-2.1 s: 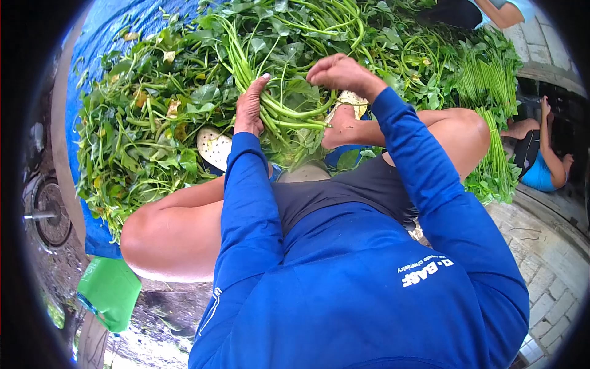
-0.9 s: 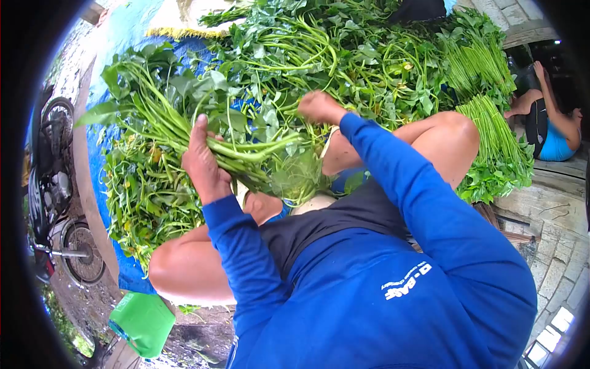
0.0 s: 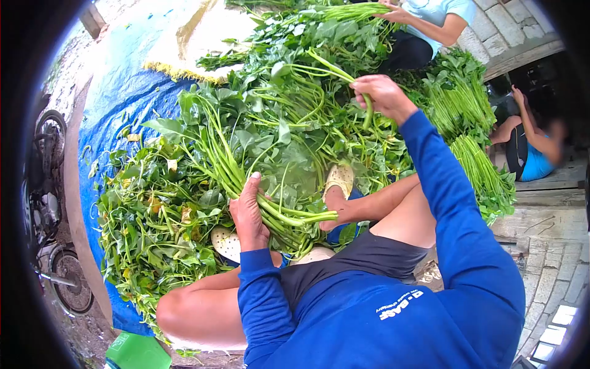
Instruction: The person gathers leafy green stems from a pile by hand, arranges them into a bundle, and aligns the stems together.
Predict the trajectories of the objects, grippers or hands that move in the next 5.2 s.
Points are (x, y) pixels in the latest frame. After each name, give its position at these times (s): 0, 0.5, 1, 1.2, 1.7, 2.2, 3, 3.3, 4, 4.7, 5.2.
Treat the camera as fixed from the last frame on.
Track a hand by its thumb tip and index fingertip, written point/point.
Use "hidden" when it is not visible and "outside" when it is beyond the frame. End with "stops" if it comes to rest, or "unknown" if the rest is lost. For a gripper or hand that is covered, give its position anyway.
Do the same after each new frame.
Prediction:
bundle of leafy green stems: (232, 177) (232, 186) (240, 178) (255, 184) (260, 192) (250, 188) (249, 183) (247, 191) (233, 172) (241, 170) (206, 194)
leafy green stem: (330, 68) (340, 69) (278, 125) (271, 186) hidden hidden hidden hidden hidden hidden hidden
left hand: (254, 174)/(253, 180) (254, 184)/(255, 188) (261, 175)/(264, 178) (265, 185)/(274, 188) (276, 193)/(272, 195) (267, 191)/(265, 194) (275, 198)/(271, 194) (272, 200)/(269, 195) (270, 193)/(270, 191) (269, 183)/(273, 176) (226, 189)/(229, 193)
right hand: (353, 86)/(350, 87) (382, 123)/(378, 113) (327, 158)/(326, 150) (300, 208)/(301, 208) (305, 228)/(305, 227) (283, 231)/(288, 233) (255, 161)/(259, 163) (266, 174)/(264, 173) (261, 244)/(259, 229) (291, 225)/(276, 215) (291, 126)/(290, 124)

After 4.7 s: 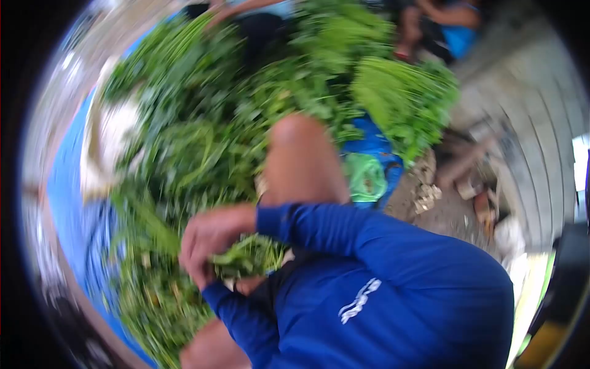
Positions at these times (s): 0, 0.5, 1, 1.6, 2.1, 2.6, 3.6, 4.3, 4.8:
bundle of leafy green stems: (168, 240) (164, 270) (165, 261) (185, 246) (207, 247) (173, 265) (174, 251) (173, 260) (181, 256)
leafy green stem: hidden (178, 182) (160, 170) (152, 184) (201, 242) hidden hidden hidden hidden
long leafy green stem: hidden hidden hidden hidden hidden hidden (187, 132) (165, 138) (175, 148)
left hand: (191, 235)/(193, 227) (173, 258)/(178, 259) (175, 249)/(177, 250) (195, 237)/(199, 237) (216, 240)/(222, 238) (182, 254)/(187, 256) (184, 243)/(187, 245) (183, 250)/(188, 250) (188, 245)/(192, 243)
right hand: (198, 264)/(192, 261) (194, 174)/(194, 172) (183, 168)/(185, 169) (174, 188)/(174, 183) (223, 253)/(224, 251) (226, 184)/(226, 175) (195, 134)/(201, 131) (167, 141)/(163, 142) (179, 151)/(174, 151)

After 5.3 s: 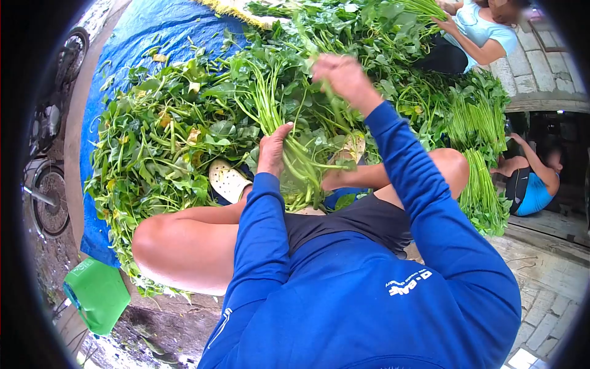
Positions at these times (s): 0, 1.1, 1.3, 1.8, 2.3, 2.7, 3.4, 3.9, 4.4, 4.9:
bundle of leafy green stems: (271, 122) (273, 139) (273, 130) (246, 111) (256, 110) (258, 117) (262, 115) (269, 130) (255, 118) (252, 105)
long leafy green stem: (313, 55) (279, 136) hidden hidden hidden hidden hidden hidden hidden hidden
leafy green stem: hidden hidden hidden hidden hidden (322, 60) (353, 26) (281, 123) hidden hidden
yellow-green leaf on thin stalk: hidden hidden hidden hidden hidden hidden hidden hidden (326, 195) (325, 213)
left hand: (290, 125)/(289, 128) (291, 144)/(291, 149) (292, 138)/(290, 142) (270, 113)/(270, 119) (279, 114)/(278, 118) (281, 120)/(279, 124) (284, 117)/(283, 124) (283, 132)/(289, 135) (272, 121)/(272, 126) (269, 113)/(275, 113)
right hand: (315, 71)/(311, 66) (294, 152)/(302, 157) (294, 79)/(293, 89) (346, 75)/(346, 75) (358, 55)/(355, 55) (343, 81)/(344, 78) (386, 63)/(383, 60) (297, 149)/(295, 147) (346, 97)/(342, 94) (319, 158)/(312, 146)

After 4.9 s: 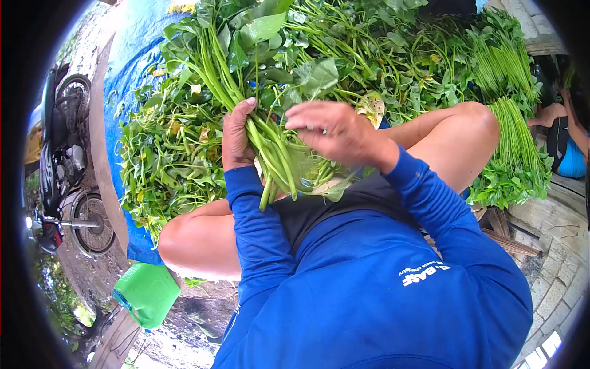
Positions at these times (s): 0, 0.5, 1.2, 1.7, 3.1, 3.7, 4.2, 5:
bundle of leafy green stems: (232, 97) (226, 100) (214, 113) (228, 105) (251, 102) (260, 105) (262, 107) (274, 110)
yellow-green leaf on thin stalk: (332, 189) (318, 177) (324, 188) (210, 115) hidden hidden hidden hidden
leafy green stem: hidden hidden hidden hidden (343, 18) (329, 55) (325, 37) (284, 97)
left hand: (250, 100)/(260, 97) (246, 97)/(252, 100) (233, 101)/(237, 103) (255, 106)/(254, 105) (269, 100)/(271, 102) (277, 102)/(280, 105) (280, 104)/(283, 108) (287, 109)/(294, 112)
right hand: (301, 136)/(290, 125) (319, 164)/(319, 162) (304, 177)/(300, 176) (207, 114)/(208, 101) (378, 28)/(369, 35) (357, 64)/(357, 53) (367, 46)/(365, 48) (297, 110)/(299, 111)

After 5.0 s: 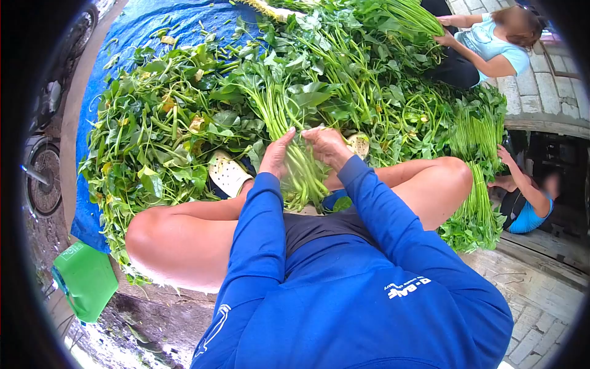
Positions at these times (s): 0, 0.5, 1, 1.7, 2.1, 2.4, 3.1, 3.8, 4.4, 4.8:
bundle of leafy green stems: (278, 125) (275, 125) (278, 111) (240, 104) (247, 102) (243, 99) (263, 103) (269, 102) (268, 106) (278, 118)
leafy green stem: (293, 115) (281, 122) hidden hidden hidden hidden hidden hidden hidden hidden
curved leafy green stem: hidden hidden hidden hidden (324, 93) (362, 53) (365, 44) (372, 69) (399, 12) (302, 106)
left hand: (292, 128)/(296, 133) (294, 135)/(294, 137) (298, 127)/(293, 125) (262, 108)/(260, 114) (269, 109)/(267, 114) (268, 108)/(267, 112) (287, 113)/(286, 114) (292, 118)/(290, 120) (292, 117)/(292, 121) (298, 125)/(297, 126)
right hand: (301, 132)/(302, 133) (298, 142)/(299, 146) (307, 91)/(314, 97) (339, 125)/(336, 121) (334, 114)/(332, 110) (390, 86)/(385, 85) (402, 87)/(397, 78) (409, 95)/(410, 84) (426, 60)/(424, 54) (312, 134)/(311, 129)

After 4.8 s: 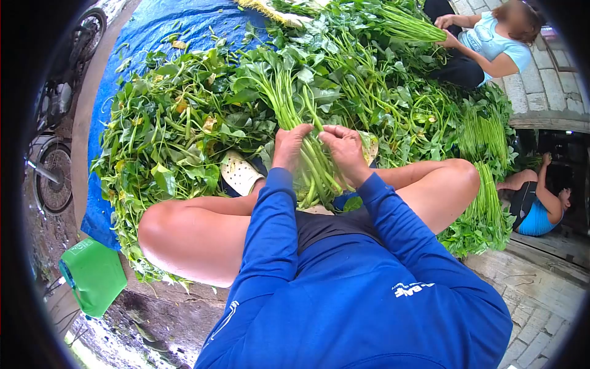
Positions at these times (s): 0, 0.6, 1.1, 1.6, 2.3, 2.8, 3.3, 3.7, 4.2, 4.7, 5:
bundle of leafy green stems: (289, 118) (291, 117) (294, 127) (296, 119) (296, 119) (273, 122) (263, 101) (260, 97) (267, 99) (278, 102) (288, 107)
curved leafy green stem: (311, 106) (322, 76) (302, 122) hidden hidden hidden hidden hidden hidden hidden hidden
leafy green stem: hidden hidden hidden hidden hidden (351, 89) (330, 94) (369, 42) (393, 67) (400, 33) (360, 50)
left hand: (308, 125)/(307, 125) (312, 127)/(310, 128) (312, 136)/(309, 137) (317, 133)/(313, 123) (319, 129)/(313, 122) (288, 120)/(282, 118) (283, 104)/(280, 106) (285, 102)/(281, 102) (290, 105)/(288, 109) (302, 110)/(300, 110) (310, 112)/(306, 113)
right hand: (322, 133)/(320, 128) (335, 114)/(336, 106) (312, 149)/(315, 153) (313, 120)/(313, 117) (315, 122)/(317, 120) (269, 88)/(263, 82) (333, 112)/(341, 111) (391, 62)/(398, 70) (429, 78)/(431, 75) (440, 72)/(438, 68) (384, 89)/(383, 84)

